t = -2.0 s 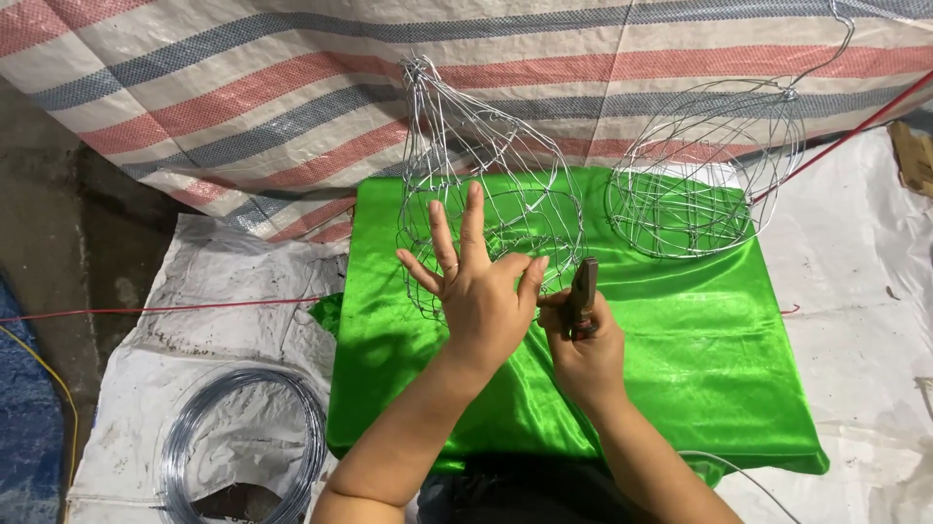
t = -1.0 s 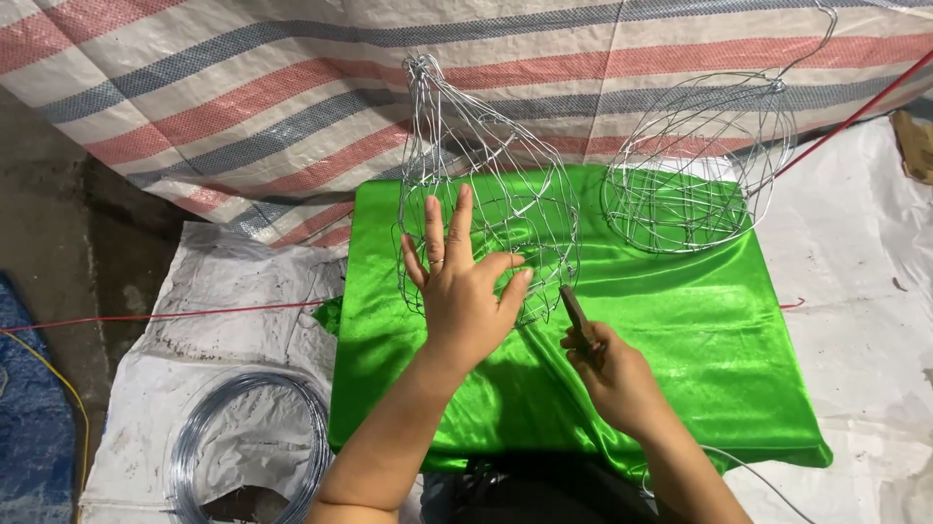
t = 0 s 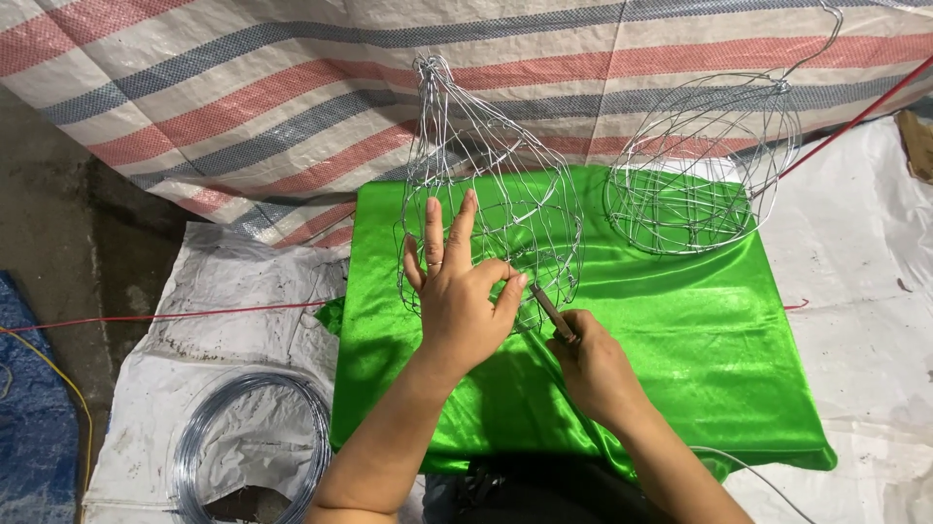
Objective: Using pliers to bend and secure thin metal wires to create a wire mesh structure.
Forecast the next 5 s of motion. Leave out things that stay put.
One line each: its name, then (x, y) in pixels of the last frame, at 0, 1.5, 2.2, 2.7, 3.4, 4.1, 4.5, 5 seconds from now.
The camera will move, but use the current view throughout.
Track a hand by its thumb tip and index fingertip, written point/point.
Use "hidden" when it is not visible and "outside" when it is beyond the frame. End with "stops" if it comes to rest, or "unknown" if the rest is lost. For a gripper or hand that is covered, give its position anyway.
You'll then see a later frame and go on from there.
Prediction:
cone-topped wire cage: (487, 204) (489, 194) (487, 192) (503, 194) (547, 184) (559, 187) (552, 188) (547, 190)
red-handled pliers: (558, 320) (570, 370) (536, 337) (589, 312) (623, 364) (589, 324) stops
left hand: (525, 275)/(510, 282) (530, 247)/(510, 220) (477, 255)/(489, 246) (500, 274)/(497, 245) (537, 261)/(555, 246) (572, 264)/(582, 254) stops
right hand: (551, 349)/(557, 327) (560, 391)/(547, 370) (519, 350)/(517, 294) (577, 315)/(574, 281) (603, 372)/(595, 339) (585, 352)/(593, 324) (586, 352)/(592, 330) (590, 350)/(602, 334)

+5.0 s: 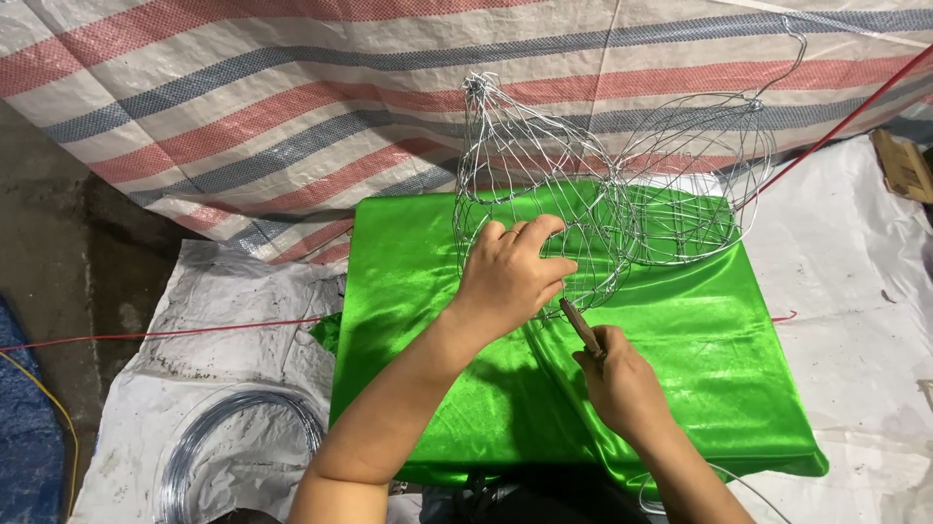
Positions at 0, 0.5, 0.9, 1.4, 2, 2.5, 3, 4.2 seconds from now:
cone-topped wire cage: (536, 204) (542, 205) (539, 205) (565, 188) (565, 190) (487, 200) (517, 235) (527, 237)
red-handled pliers: (586, 335) (594, 335) (596, 329) (605, 310) (608, 363) (600, 378) (586, 378) (599, 371)
left hand: (558, 276)/(568, 267) (562, 283)/(577, 260) (467, 257)/(445, 236) (508, 232)/(498, 253) (477, 243)/(493, 277) (494, 325)/(485, 300) (532, 344)/(522, 338) (558, 358)/(556, 351)
right hand: (581, 359)/(593, 343) (583, 357)/(595, 342) (586, 354)/(596, 338) (596, 335)/(600, 316) (589, 390)/(580, 364) (581, 403)/(571, 378) (578, 410)/(570, 379) (579, 396)/(582, 383)

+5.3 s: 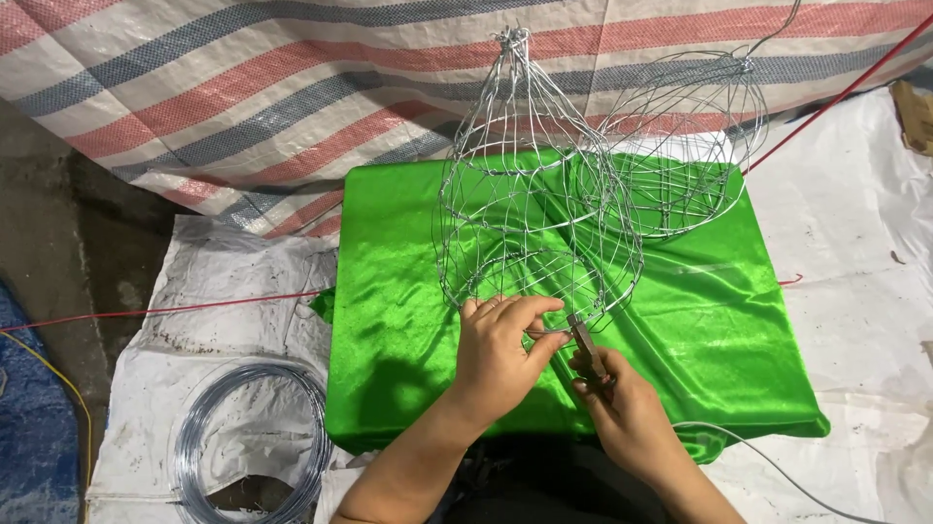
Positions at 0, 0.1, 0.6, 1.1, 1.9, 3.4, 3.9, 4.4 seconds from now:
cone-topped wire cage: (536, 196) (536, 197) (537, 199) (537, 198) (544, 207) (559, 249) (526, 243) (522, 241)
red-handled pliers: (590, 360) (590, 358) (589, 361) (590, 361) (605, 380) (619, 379) (639, 350) (703, 331)
left hand: (563, 336)/(559, 307) (562, 338)/(558, 308) (560, 339)/(559, 313) (560, 339)/(562, 319) (581, 346)/(564, 321) (532, 284)/(517, 267) (542, 323)/(509, 306) (513, 313)/(473, 299)
right hand: (580, 390)/(579, 360) (579, 391)/(579, 364) (577, 389)/(579, 364) (571, 385)/(581, 360) (593, 412)/(582, 386) (599, 402)/(583, 358) (615, 371)/(606, 330) (672, 334)/(676, 299)

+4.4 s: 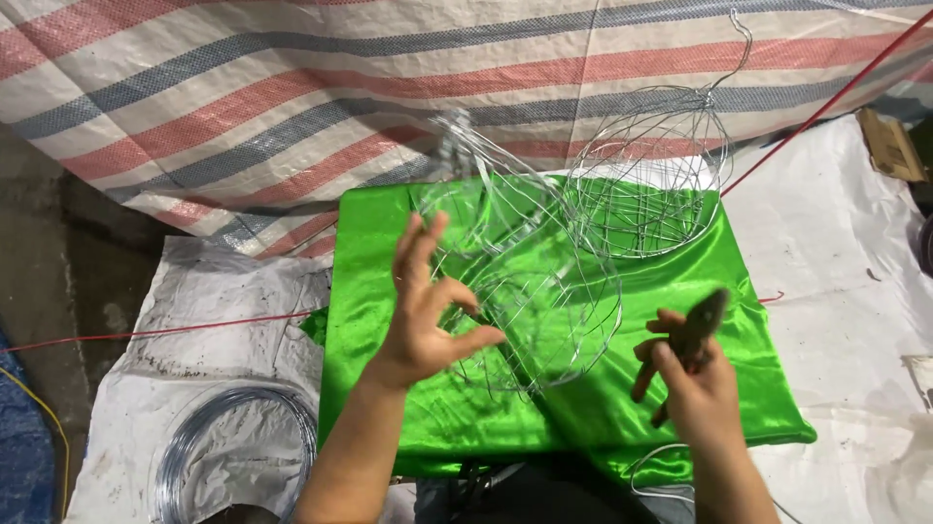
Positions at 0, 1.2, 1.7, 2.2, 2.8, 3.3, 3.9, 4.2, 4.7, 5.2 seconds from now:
cone-topped wire cage: (518, 262) (337, 258) (288, 285) (301, 278) (300, 280) (351, 271) (459, 250) (470, 246) (485, 247) (492, 246)
round wire cage with hook: (647, 173) (660, 163) (729, 108) (672, 180) (709, 159) (680, 190) (666, 197) stops
red-handled pliers: (688, 346) (590, 323) (590, 323) (590, 323) (590, 323) (590, 323) (591, 293) (592, 304) (611, 396) (539, 381)
left hand: (510, 331)/(471, 317) (297, 340)/(276, 332) (270, 367)/(254, 365) (279, 358)/(269, 362) (288, 358)/(270, 364) (342, 353)/(321, 344) (490, 317)/(447, 302) (521, 320)/(475, 299) (511, 307)/(508, 284) (490, 302)/(506, 272)
right hand: (658, 351)/(662, 317) (692, 170)/(693, 169) (754, 145)/(757, 148) (709, 193)/(708, 196) (773, 172)/(772, 182) (739, 204)/(735, 212) (576, 329)/(598, 299) (581, 335)/(599, 315) (601, 426)/(586, 417) (530, 412)/(514, 389)

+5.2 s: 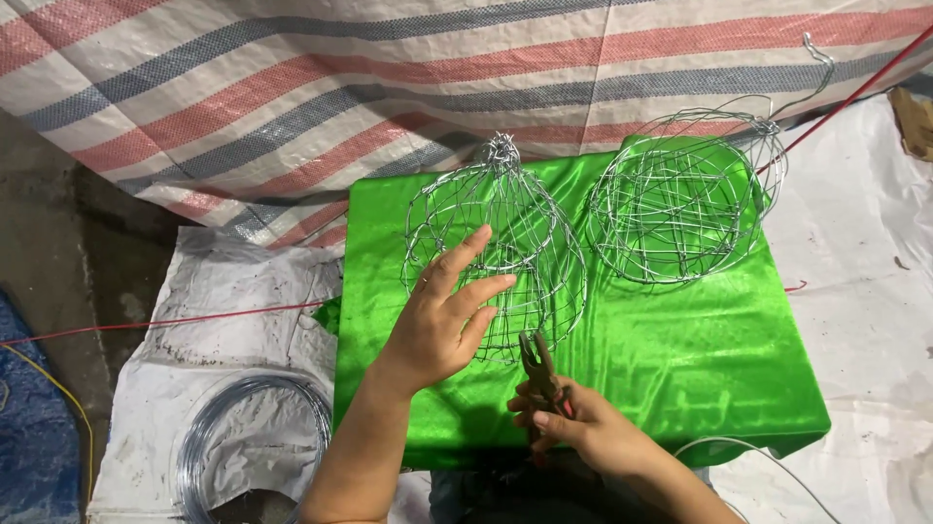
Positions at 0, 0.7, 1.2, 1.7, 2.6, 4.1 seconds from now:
red-handled pliers: (547, 390) (528, 408) (535, 392) (545, 394) (552, 390) (566, 400)
left hand: (494, 309)/(511, 278) (497, 309)/(494, 307) (501, 309)/(492, 308) (535, 286)/(533, 253) (554, 263)/(539, 259) (498, 314)/(500, 298)
right hand: (537, 418)/(521, 393) (515, 423)/(496, 404) (522, 396)/(507, 391) (530, 401)/(518, 397) (537, 406)/(529, 399) (562, 420)/(544, 408)

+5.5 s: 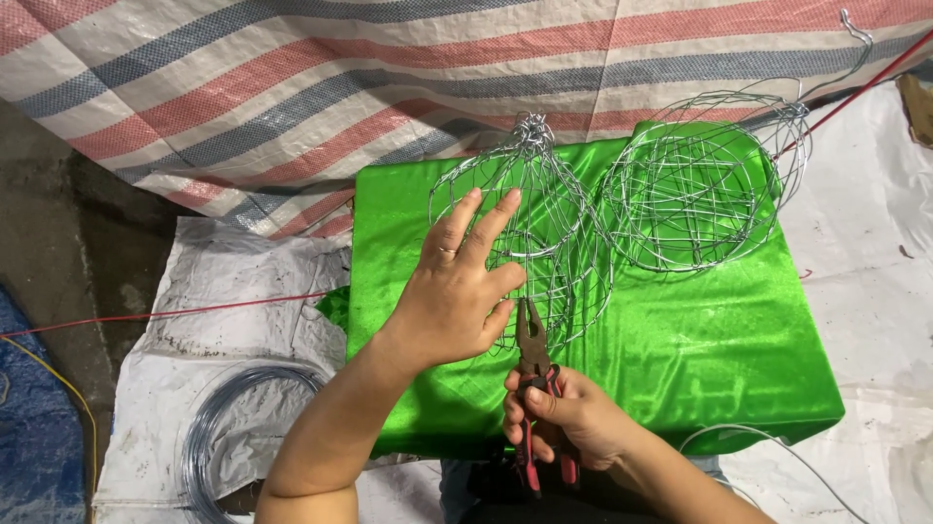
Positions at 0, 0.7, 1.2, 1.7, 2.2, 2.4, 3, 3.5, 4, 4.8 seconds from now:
cone-topped wire cage: (522, 236) (523, 232) (527, 200) (522, 196) (520, 194) (509, 193) (503, 188) (499, 189) (490, 191) (480, 202)
red-handled pliers: (536, 386) (545, 374) (553, 407) (541, 397) (551, 399) (560, 402) (564, 382) (565, 392) (581, 385) (572, 380)
left hand: (510, 298)/(508, 282) (514, 297)/(512, 273) (517, 247)/(524, 218) (512, 242)/(518, 208) (506, 244)/(508, 215) (492, 230)/(491, 200) (478, 226)/(479, 192) (468, 223)/(467, 193) (453, 223)/(444, 191) (451, 240)/(423, 217)
right hand: (528, 394)/(512, 385) (528, 386)/(519, 377) (546, 422)/(524, 409) (536, 400)/(514, 395) (551, 396)/(530, 398) (554, 406)/(529, 400) (559, 387)/(530, 381) (561, 409)/(531, 391) (579, 393)/(550, 381) (565, 396)/(541, 376)

